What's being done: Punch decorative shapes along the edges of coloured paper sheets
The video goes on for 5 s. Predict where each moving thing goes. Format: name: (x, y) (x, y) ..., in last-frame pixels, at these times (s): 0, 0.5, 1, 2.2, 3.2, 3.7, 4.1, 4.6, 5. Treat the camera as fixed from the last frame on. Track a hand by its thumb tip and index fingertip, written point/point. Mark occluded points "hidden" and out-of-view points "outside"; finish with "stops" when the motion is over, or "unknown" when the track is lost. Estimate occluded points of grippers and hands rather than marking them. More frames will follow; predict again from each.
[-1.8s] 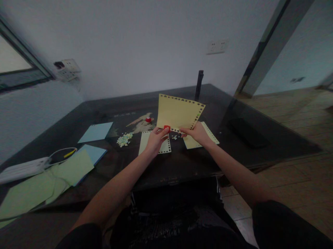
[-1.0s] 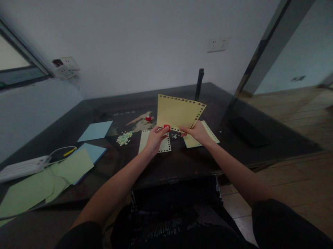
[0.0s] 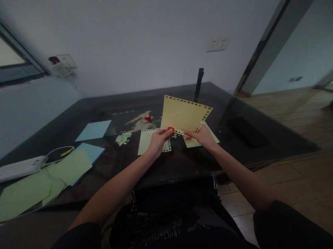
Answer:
yellow punched paper sheet: (184, 116) (187, 121) (187, 120) (191, 116) (196, 114) (219, 108) (220, 112) (214, 116) (208, 122)
red craft punch: (171, 131) (174, 133) (174, 134) (176, 134) (172, 134) (172, 130) (171, 119) (178, 118) (181, 118)
left hand: (173, 130)/(173, 131) (176, 133)/(176, 133) (177, 133)/(176, 134) (180, 138)/(179, 131) (171, 139)/(175, 130) (175, 132)/(174, 127) (172, 121)/(172, 117) (180, 121)/(179, 120) (182, 121)/(182, 117)
right hand: (183, 133)/(183, 130) (186, 136)/(187, 136) (186, 137)/(188, 136) (188, 133)/(189, 132) (193, 129)/(192, 130) (212, 124)/(211, 126) (217, 126)/(217, 123) (216, 129)/(217, 124) (215, 132)/(215, 128)

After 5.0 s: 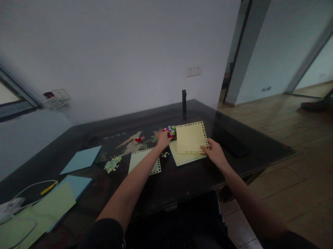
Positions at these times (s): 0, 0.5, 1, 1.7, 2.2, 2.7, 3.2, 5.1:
yellow punched paper sheet: (191, 138) (185, 142) (184, 148) stops
light green punched paper sheet: (144, 162) (144, 162) (144, 162) (144, 162) (144, 162) (144, 162) (144, 162) (140, 155)
red craft punch: (138, 139) (138, 139) (138, 139) (138, 139) (138, 139) (138, 139) (138, 139) (162, 140)
left hand: (172, 138)/(171, 135) (169, 135)/(170, 134) (171, 140)/(171, 136) (171, 142)/(172, 141) (170, 142)/(171, 140) (131, 144)/(133, 144) (134, 153)/(136, 150) (130, 151)/(132, 148)
right hand: (201, 147)/(201, 143) (196, 150)/(197, 143) (199, 148)/(199, 139) (199, 151)/(197, 144) (199, 149)/(198, 147) (194, 145)/(194, 145) (148, 146)/(148, 148) (158, 145)/(160, 141)

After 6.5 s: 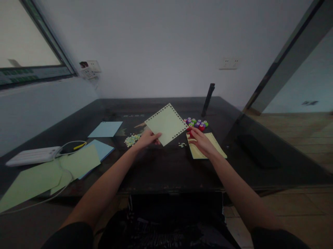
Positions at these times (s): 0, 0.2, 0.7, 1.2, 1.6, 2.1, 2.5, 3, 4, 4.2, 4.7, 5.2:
light green punched paper sheet: (166, 124) (166, 122) (171, 121) (171, 122) (170, 121) (170, 121) (172, 121) (173, 124) stops
red craft punch: (190, 131) (185, 139) (182, 139) (182, 139) (182, 139) (182, 139) (182, 139) (180, 140) stops
left hand: (162, 135)/(160, 141) (163, 136)/(162, 138) (169, 137)/(167, 141) (169, 136)/(167, 141) (169, 136)/(167, 140) (168, 136)/(167, 142) (170, 137)/(168, 141) (171, 141)/(168, 145) (173, 143)/(172, 144) stops
right hand: (190, 131)/(188, 128) (182, 138)/(182, 133) (180, 141)/(181, 136) (180, 141)/(181, 137) (180, 141)/(180, 137) (179, 141)/(180, 137) (179, 142)/(181, 139) (178, 144)/(179, 141) stops

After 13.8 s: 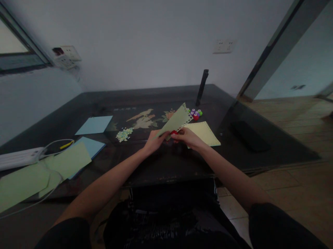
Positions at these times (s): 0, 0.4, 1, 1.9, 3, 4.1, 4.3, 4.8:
light green punched paper sheet: (175, 121) (169, 116) (169, 116) (169, 113) (163, 115) (157, 114) (158, 114) (156, 116)
red craft punch: (174, 133) (174, 134) (173, 133) (175, 129) (175, 130) (176, 127) (178, 126) (187, 116)
right hand: (170, 136)/(171, 134) (170, 137)/(172, 136) (171, 136)/(172, 135) (173, 132)/(174, 130) (172, 132)/(173, 131) (177, 127)/(175, 124) (178, 125)/(177, 123) (186, 118)/(186, 114)

